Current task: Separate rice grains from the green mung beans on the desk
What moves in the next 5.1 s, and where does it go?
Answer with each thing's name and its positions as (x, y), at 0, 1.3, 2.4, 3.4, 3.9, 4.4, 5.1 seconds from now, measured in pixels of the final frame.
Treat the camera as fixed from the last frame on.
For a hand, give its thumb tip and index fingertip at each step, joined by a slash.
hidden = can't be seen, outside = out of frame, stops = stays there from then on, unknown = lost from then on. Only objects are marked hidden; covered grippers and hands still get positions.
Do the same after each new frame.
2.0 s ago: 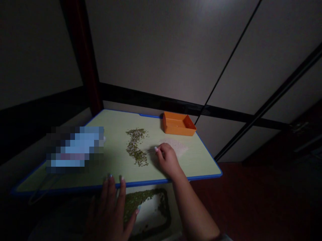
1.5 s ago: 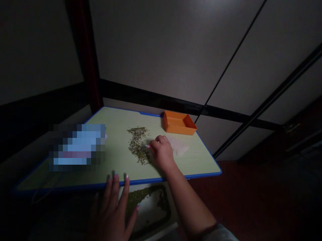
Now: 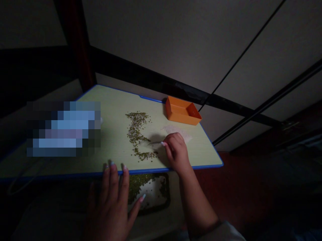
clear plastic scraper: (156, 145) (162, 147) (157, 149) (156, 159) (157, 159) (150, 153) (155, 143)
right hand: (164, 141)/(163, 148) (166, 144)/(165, 149) (162, 145)/(162, 150) (160, 152)/(162, 158) (161, 152)/(162, 159) (154, 150)/(156, 156) (159, 140)/(160, 144)

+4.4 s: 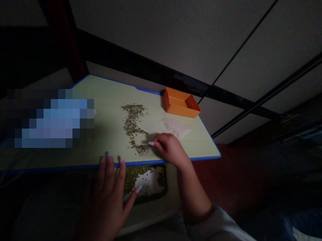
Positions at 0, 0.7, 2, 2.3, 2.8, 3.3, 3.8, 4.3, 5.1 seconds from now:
clear plastic scraper: (147, 146) (152, 135) (161, 130) (154, 135) (159, 142) (162, 144) (161, 150) (164, 147) (162, 147)
right hand: (150, 143)/(153, 148) (156, 132)/(157, 137) (168, 126)/(167, 130) (159, 129)/(158, 133) (164, 136)/(161, 140) (169, 139)/(166, 143) (167, 143)/(165, 148) (170, 141)/(168, 146) (168, 141)/(165, 145)

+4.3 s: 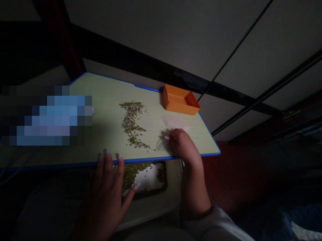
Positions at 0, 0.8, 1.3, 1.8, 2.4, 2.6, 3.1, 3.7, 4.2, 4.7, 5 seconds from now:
clear plastic scraper: (163, 144) (161, 144) (162, 144) (160, 148) (158, 146) (158, 143) (157, 142) (165, 130) (150, 139) (149, 145) (153, 145)
right hand: (169, 138)/(167, 143) (167, 138)/(164, 142) (168, 138)/(165, 142) (165, 141)/(164, 146) (164, 140)/(162, 145) (164, 138)/(164, 143) (163, 137)/(164, 142) (170, 129)/(168, 133) (156, 134)/(157, 140) (153, 139)/(156, 146) (159, 139)/(161, 145)

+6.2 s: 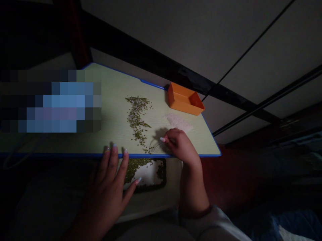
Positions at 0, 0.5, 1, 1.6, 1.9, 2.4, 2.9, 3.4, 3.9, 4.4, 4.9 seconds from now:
right hand: (163, 138)/(164, 145) (159, 139)/(163, 147) (164, 138)/(166, 145) (163, 138)/(166, 146) (165, 136)/(168, 143) (162, 134)/(162, 140) (161, 136)/(161, 142) (160, 136)/(161, 142) (161, 136)/(162, 143) (156, 137)/(157, 144) (158, 137)/(160, 144)

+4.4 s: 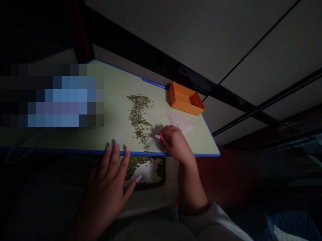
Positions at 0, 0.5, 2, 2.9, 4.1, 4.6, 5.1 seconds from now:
clear plastic scraper: (152, 142) (154, 142) (160, 138) (165, 134) (162, 137) stops
right hand: (157, 136)/(158, 142) (159, 136)/(161, 143) (167, 134)/(167, 139) (172, 133)/(170, 138) (168, 133)/(168, 138) (166, 133)/(165, 138) (168, 132)/(167, 137)

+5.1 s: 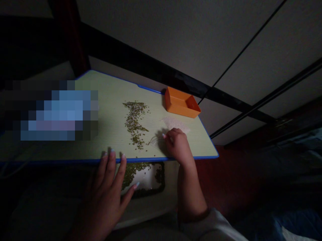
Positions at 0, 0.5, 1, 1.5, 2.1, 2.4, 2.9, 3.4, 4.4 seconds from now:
clear plastic scraper: (158, 139) (158, 136) (155, 140) (155, 142) (156, 140) (155, 141) (154, 141) (152, 140) (148, 142)
right hand: (165, 136)/(164, 141) (165, 134)/(164, 138) (162, 135)/(161, 140) (162, 137)/(161, 143) (162, 136)/(162, 142) (162, 136)/(161, 141) (160, 136)/(159, 142) (158, 135)/(158, 141) (153, 137)/(153, 141)

